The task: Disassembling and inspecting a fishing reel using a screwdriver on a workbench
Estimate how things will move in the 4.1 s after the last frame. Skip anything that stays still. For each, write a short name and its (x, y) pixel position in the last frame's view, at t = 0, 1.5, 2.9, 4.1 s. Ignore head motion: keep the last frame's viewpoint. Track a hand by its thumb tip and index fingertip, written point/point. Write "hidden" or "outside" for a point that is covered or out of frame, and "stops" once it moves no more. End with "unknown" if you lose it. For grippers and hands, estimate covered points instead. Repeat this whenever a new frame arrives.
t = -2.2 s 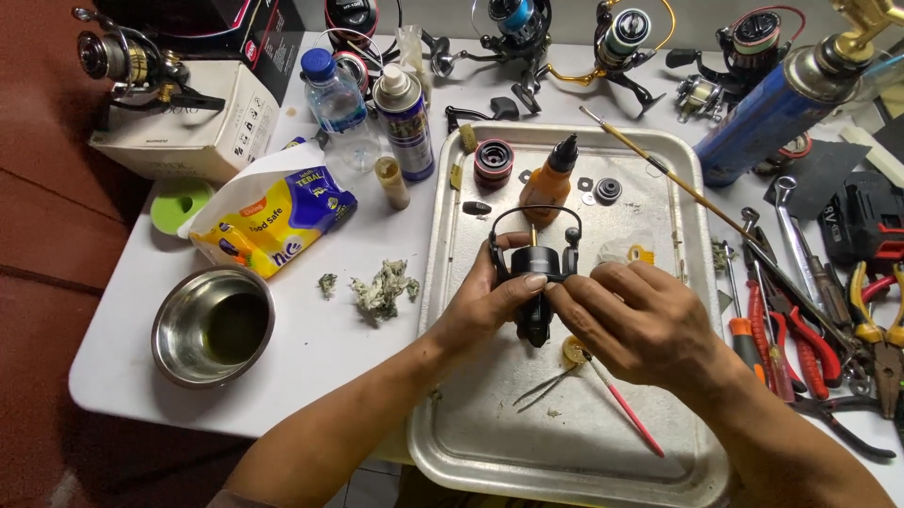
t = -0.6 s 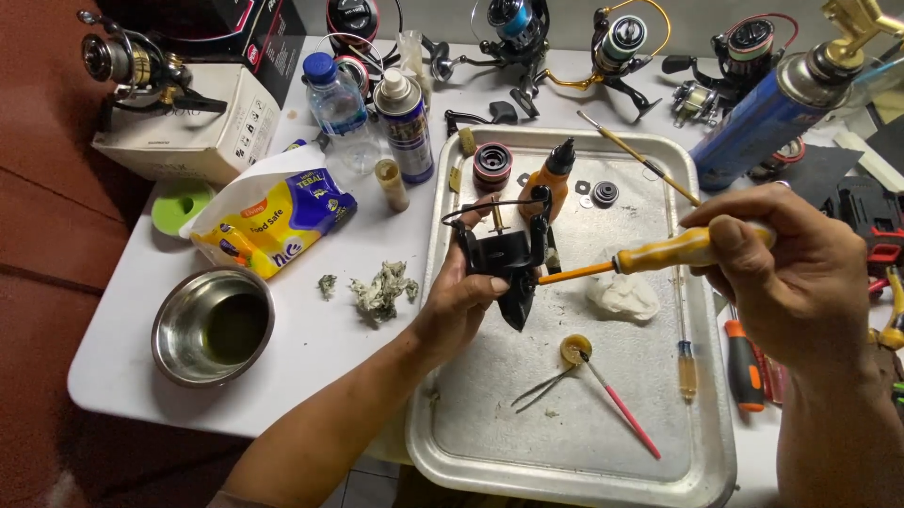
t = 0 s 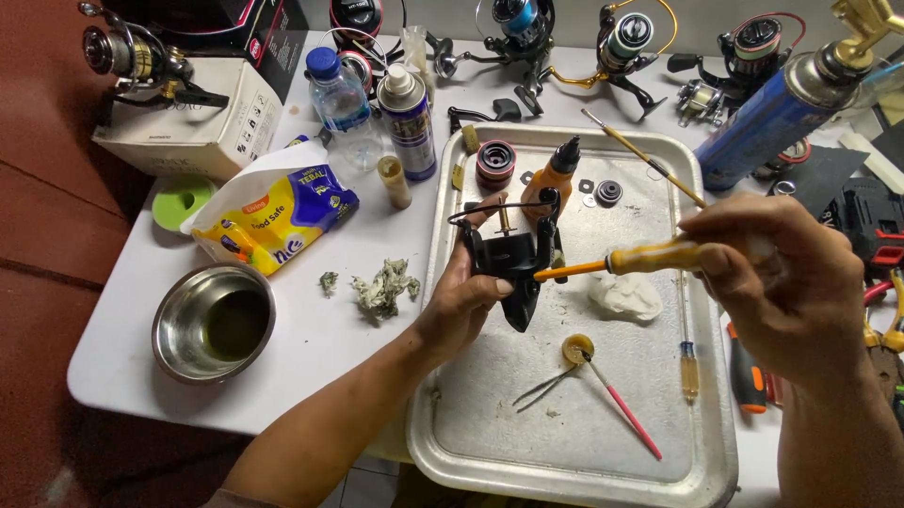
black spinning reel body: (508, 264) (506, 262) (504, 263) (491, 243)
yellow screwdriver: (657, 258) (663, 265) (654, 256) (619, 244)
left hand: (507, 287)/(497, 213) (505, 291)/(498, 199) (513, 291)/(500, 192) (498, 265)/(483, 178)
right hand: (711, 252)/(693, 226) (698, 260)/(681, 218) (675, 246)/(669, 219) (635, 243)/(625, 236)

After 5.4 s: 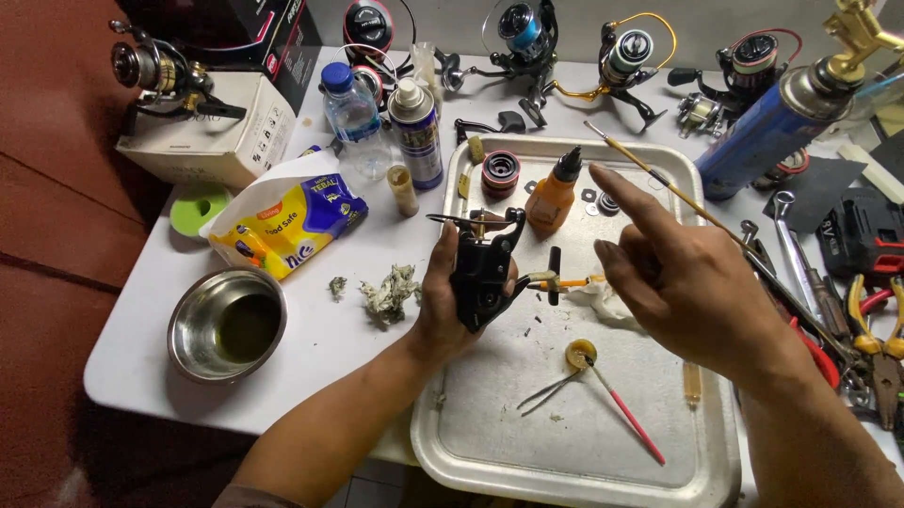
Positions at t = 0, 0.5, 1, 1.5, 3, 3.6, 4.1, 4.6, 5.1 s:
black spinning reel body: (483, 272) (475, 273) (506, 274) (513, 270) (507, 264) (502, 258) (491, 250) (422, 221) (464, 254)
black reel side cover: hidden hidden hidden hidden (536, 292) (540, 280) (597, 247) (608, 288) (610, 322)
left hand: (450, 227)/(500, 239) (430, 223)/(501, 291) (447, 222)/(514, 234) (504, 259)/(538, 226) (527, 277)/(537, 218) (513, 264)/(546, 228) (489, 257)/(540, 219) (415, 244)/(425, 149) (455, 280)/(474, 211)
right hand: (603, 255)/(598, 164) (541, 225)/(547, 169) (581, 226)/(562, 203) (577, 237)/(585, 202) (540, 316)/(540, 260) (544, 312)/(539, 251) (596, 283)/(590, 222) (613, 317)/(604, 275) (620, 353)/(601, 309)

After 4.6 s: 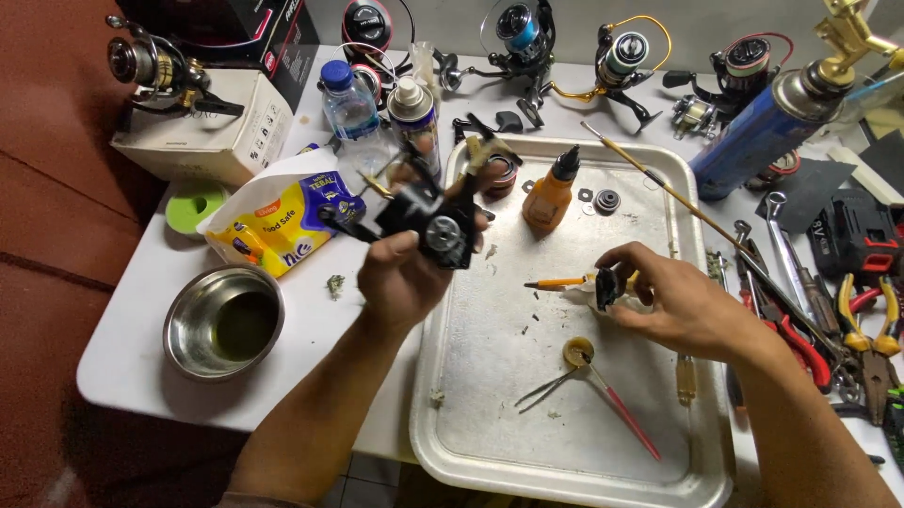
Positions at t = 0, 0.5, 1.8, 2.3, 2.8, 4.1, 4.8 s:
black spinning reel body: (424, 219) (465, 252) (532, 274) (523, 272) (535, 280) (554, 282) (496, 247)
black reel side cover: (607, 286) (607, 320) stops
left hand: (417, 241)/(427, 147) (456, 277)/(475, 209) (537, 305)/(530, 255) (512, 259)/(548, 237) (514, 265)/(557, 250) (563, 324)/(551, 251) (500, 268)/(496, 207)
right hand: (611, 315)/(602, 274) (619, 351)/(600, 308) (658, 241)/(657, 245) (644, 249)/(641, 243) (609, 286)/(606, 237) (579, 310)/(579, 300) (566, 326)/(565, 307)

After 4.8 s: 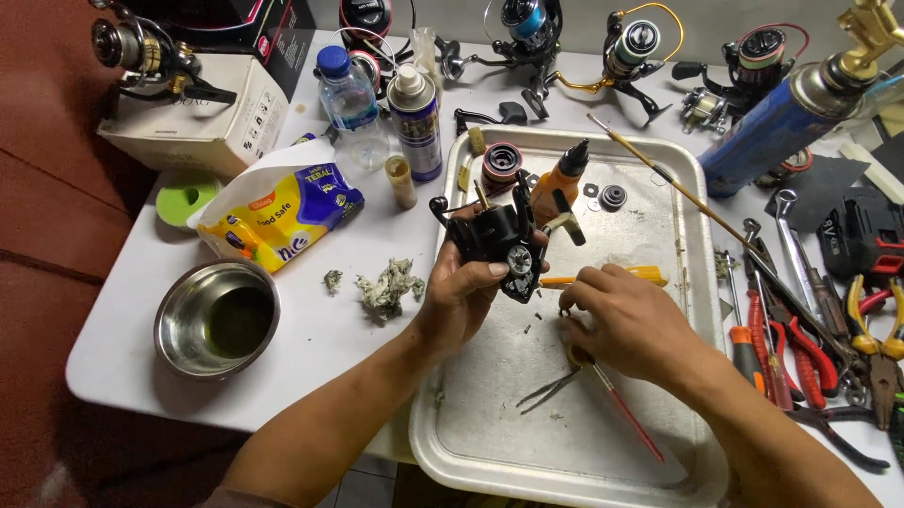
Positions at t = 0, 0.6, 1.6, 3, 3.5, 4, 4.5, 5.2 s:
black spinning reel body: (501, 244) (528, 263) (535, 266) (536, 266) (537, 267) (536, 266) (541, 267) (544, 268)
left hand: (505, 266)/(501, 201) (538, 302)/(521, 231) (547, 313)/(526, 235) (549, 315)/(529, 233) (548, 316)/(528, 235) (553, 314)/(531, 236) (549, 303)/(535, 231) (555, 306)/(540, 233)
right hand: (570, 324)/(569, 305) (576, 298)/(580, 276) (567, 303)/(573, 277) (571, 301)/(574, 278) (570, 303)/(574, 280) (567, 292)/(565, 281) stops

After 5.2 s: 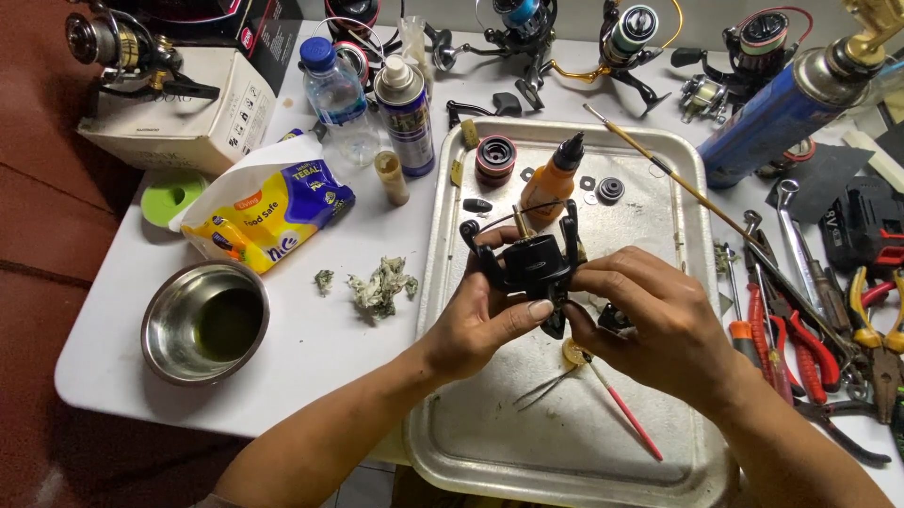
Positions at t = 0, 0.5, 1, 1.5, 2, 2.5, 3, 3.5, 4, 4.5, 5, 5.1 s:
right hand: (564, 296)/(563, 286) (568, 296)/(563, 286) (575, 301)/(565, 289) (574, 314)/(576, 300) stops

